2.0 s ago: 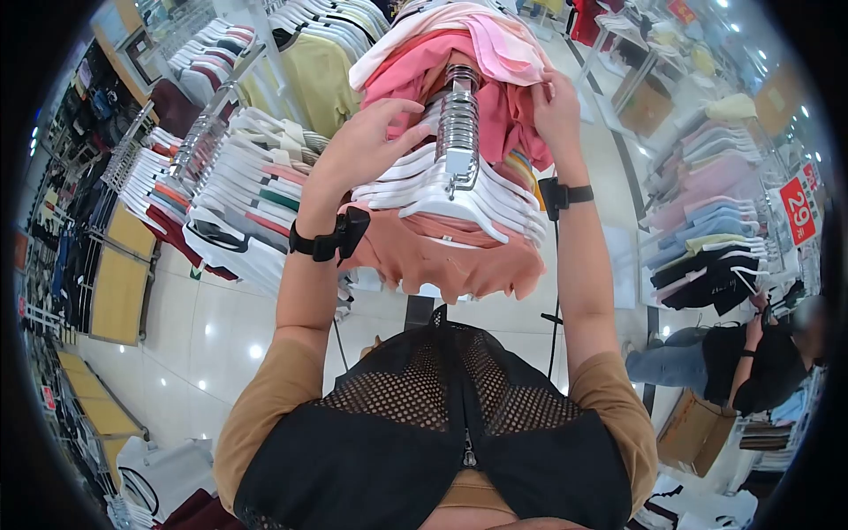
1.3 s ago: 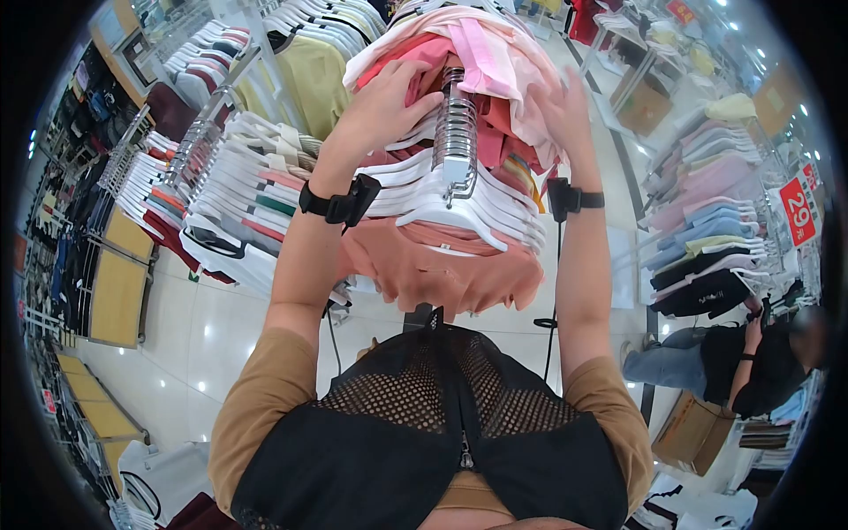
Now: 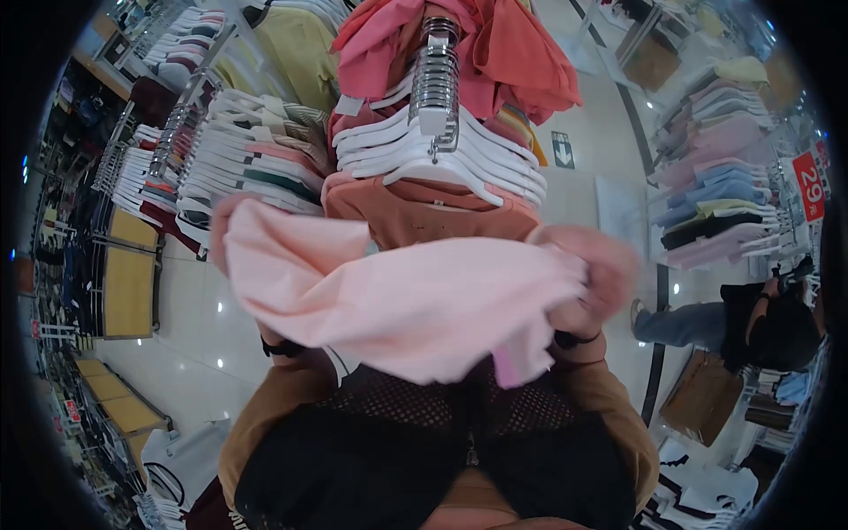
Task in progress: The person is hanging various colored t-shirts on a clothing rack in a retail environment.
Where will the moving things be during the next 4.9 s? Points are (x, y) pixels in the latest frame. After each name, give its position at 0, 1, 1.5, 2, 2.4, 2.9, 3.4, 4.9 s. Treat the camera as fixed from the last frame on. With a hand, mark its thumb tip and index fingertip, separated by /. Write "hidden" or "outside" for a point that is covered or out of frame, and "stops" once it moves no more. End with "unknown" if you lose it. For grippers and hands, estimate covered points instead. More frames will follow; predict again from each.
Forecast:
light pink t-shirt: (411, 302) (424, 241) (467, 241) (443, 236) (444, 232) (445, 244) (426, 262) (430, 252)
left hand: (253, 206)/(249, 197) (414, 234)/(411, 207) (410, 232)/(420, 216) (412, 236)/(433, 238) (407, 235)/(428, 229) (410, 242)/(422, 228) (392, 224)/(398, 223) (368, 229)/(378, 204)
right hand: (530, 269)/(549, 232) (449, 288)/(451, 202) (544, 202)/(522, 215) (468, 248)/(452, 213) (459, 250)/(456, 219) (465, 256)/(451, 241) (471, 270)/(458, 248) (489, 254)/(496, 252)

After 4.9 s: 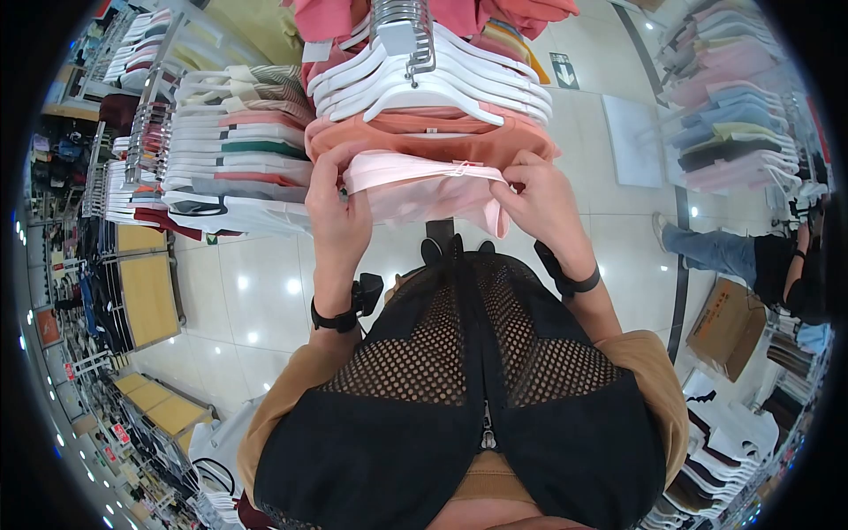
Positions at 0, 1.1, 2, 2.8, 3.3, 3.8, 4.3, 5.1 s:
light pink t-shirt: (424, 188) (427, 198) (405, 228) (397, 215) (370, 206) (382, 199) (396, 175) (397, 192)
white hanger: hidden hidden (440, 72) (490, 63) (623, 153) (508, 178) (435, 178) (418, 146)
left hand: (352, 174)/(357, 145) (358, 171)/(362, 152) (365, 176)/(360, 171) (361, 176)/(352, 170) (320, 153)/(315, 165) (347, 143)/(335, 146) (410, 167)/(409, 147) (386, 155)/(369, 139)
right hand: (496, 182)/(504, 179) (518, 154)/(512, 145) (485, 94)/(481, 78) (530, 79)/(534, 63) (680, 198)/(683, 186) (570, 209)/(567, 185) (466, 196)/(455, 181) (476, 172)/(457, 177)

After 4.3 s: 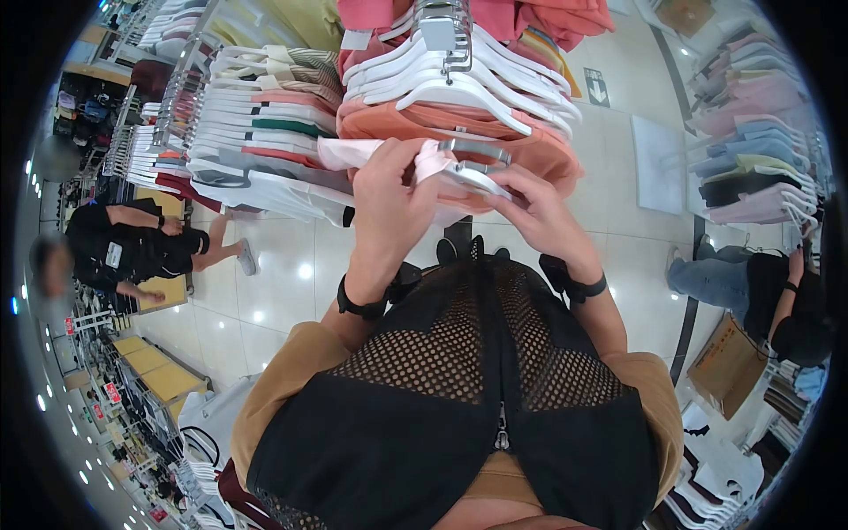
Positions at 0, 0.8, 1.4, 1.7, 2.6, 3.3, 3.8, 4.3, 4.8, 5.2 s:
light pink t-shirt: (424, 166) (422, 184) (404, 173) (409, 170) (418, 178) (447, 179) (461, 146) (460, 131) (456, 133) (457, 154)
white hanger: (461, 175) (447, 142) (376, 113) (374, 110) (414, 121) (450, 140) (456, 84) (485, 71) (468, 74) (465, 81)
left hand: (438, 160)/(440, 140) (415, 145)/(400, 129) (346, 121)/(340, 124) (346, 119)/(342, 122) (382, 139)/(374, 138) (414, 148)/(399, 141) (408, 121)/(388, 107) (398, 100)/(378, 103) (411, 103)/(388, 106) (407, 100)/(388, 103)
right hand: (489, 195)/(479, 180) (501, 174)/(482, 177) (517, 185)/(521, 184) (535, 186)/(543, 186) (494, 172)/(494, 168) (495, 151)/(498, 126) (528, 111)/(534, 92) (550, 105)/(558, 98) (536, 102)/(542, 78) (542, 89)/(560, 69)

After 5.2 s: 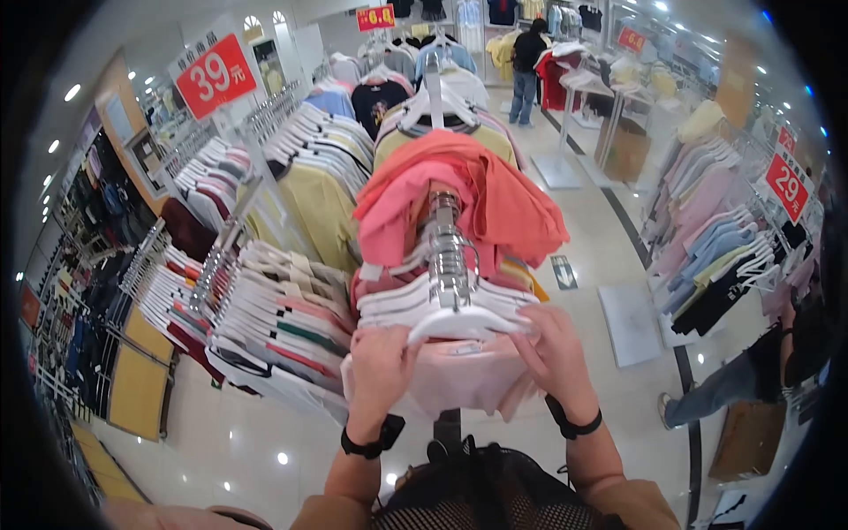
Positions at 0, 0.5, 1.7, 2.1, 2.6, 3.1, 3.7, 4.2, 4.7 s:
light pink t-shirt: (461, 375) (465, 372) (475, 378) (456, 376) (413, 357) stops
white hanger: (464, 321) (469, 322) (479, 334) (454, 331) (462, 329) stops
coral t-shirt: (504, 192) (504, 192) (504, 192) (504, 192) (502, 187) (485, 157) (449, 305) (534, 395) (517, 374)
left hand: (421, 333)/(407, 335) (433, 332)/(417, 332) (428, 273)/(437, 252) (408, 281)/(412, 259) (439, 143)/(425, 117) (423, 56)/(418, 48) (338, 400)/(344, 320) (540, 434)/(536, 353) (467, 339)/(482, 341)
right hand: (517, 321)/(528, 304) (510, 331)/(509, 313) (514, 347)/(502, 323) (494, 347)/(482, 325) (517, 334)/(509, 310) (540, 325)/(542, 292) (594, 234)/(585, 203) (545, 416)/(541, 363) (532, 365)/(542, 329)

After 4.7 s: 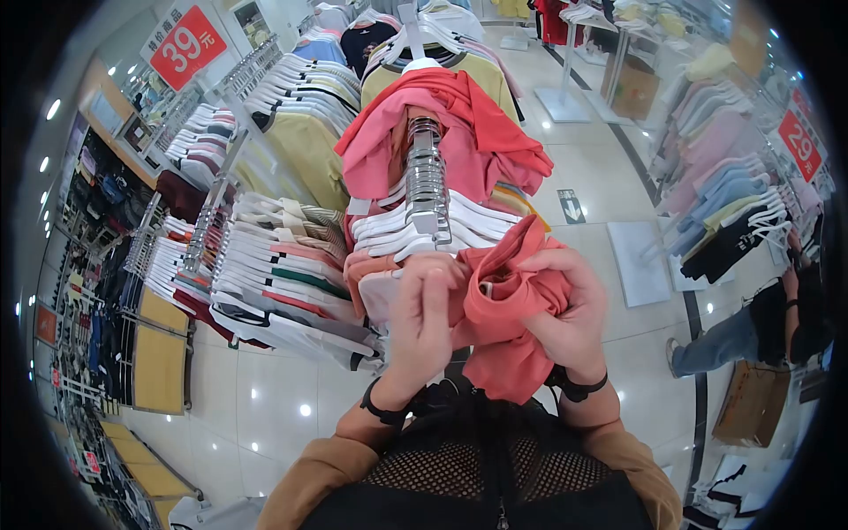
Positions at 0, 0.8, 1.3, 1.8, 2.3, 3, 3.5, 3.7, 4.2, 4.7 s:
coral t-shirt: (510, 311) (477, 304) (515, 287) (500, 277) (451, 302) (382, 338) (404, 337) (405, 326) (387, 297) (367, 276)
white hanger: hidden hidden hidden hidden hidden (456, 236) (483, 219) (541, 213) (570, 311) (466, 297)
left hand: (438, 270)/(456, 273) (455, 242)/(468, 251) (497, 287)/(482, 237) (399, 263)/(407, 245) (343, 245)/(351, 233) (359, 301)/(352, 292) (363, 291)/(354, 287) (360, 283)/(354, 283) (361, 241)/(352, 245) (424, 269)/(420, 255)
right hand: (513, 299)/(520, 259) (539, 246)/(543, 195) (532, 208)/(524, 202) (591, 202)/(584, 202) (546, 299)/(542, 293) (480, 246)/(479, 237) (509, 233)/(517, 219) (578, 229)/(584, 214) (626, 323)/(624, 316) (488, 328)/(482, 305)

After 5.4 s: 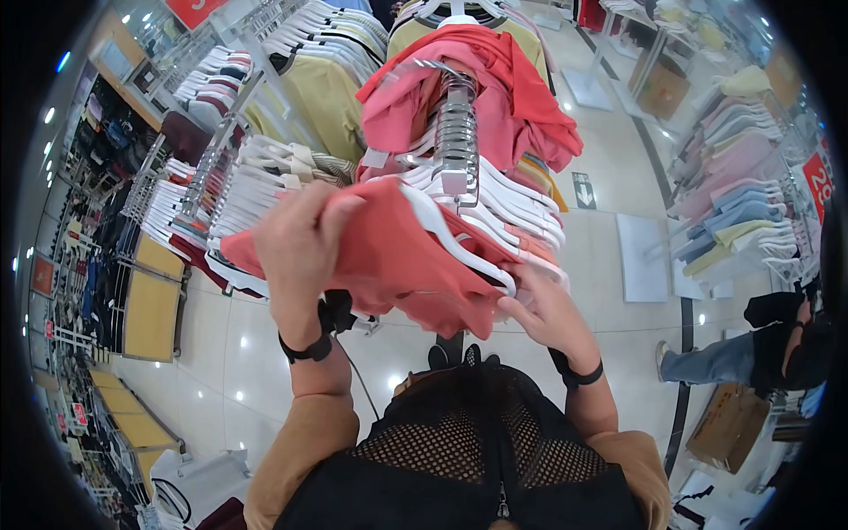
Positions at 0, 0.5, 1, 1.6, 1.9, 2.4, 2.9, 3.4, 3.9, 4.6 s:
coral t-shirt: (398, 258) (397, 267) (452, 280) (454, 291) (455, 285) (462, 290) (463, 300) (482, 297) (458, 268) (457, 273)
white hanger: (427, 212) (365, 204) (500, 252) (477, 243) (481, 230) (468, 229) (486, 254) (499, 259) (464, 209) (460, 219)
left hand: (372, 203)/(340, 203) (267, 174)/(280, 187) (426, 213)/(418, 222) (425, 258)/(386, 244) (417, 243)/(394, 226) (411, 253)/(394, 244) (429, 240)/(408, 203) (457, 190)/(451, 167) (418, 202)/(408, 176) (424, 71)/(406, 43)
right hand: (498, 301)/(504, 274) (541, 339)/(547, 322) (497, 299)/(510, 288) (516, 262)/(528, 241) (527, 259)/(535, 242) (525, 257)/(533, 239) (521, 276)/(528, 265) (534, 280)/(540, 272) (500, 231)/(500, 216) (537, 121)/(550, 88)

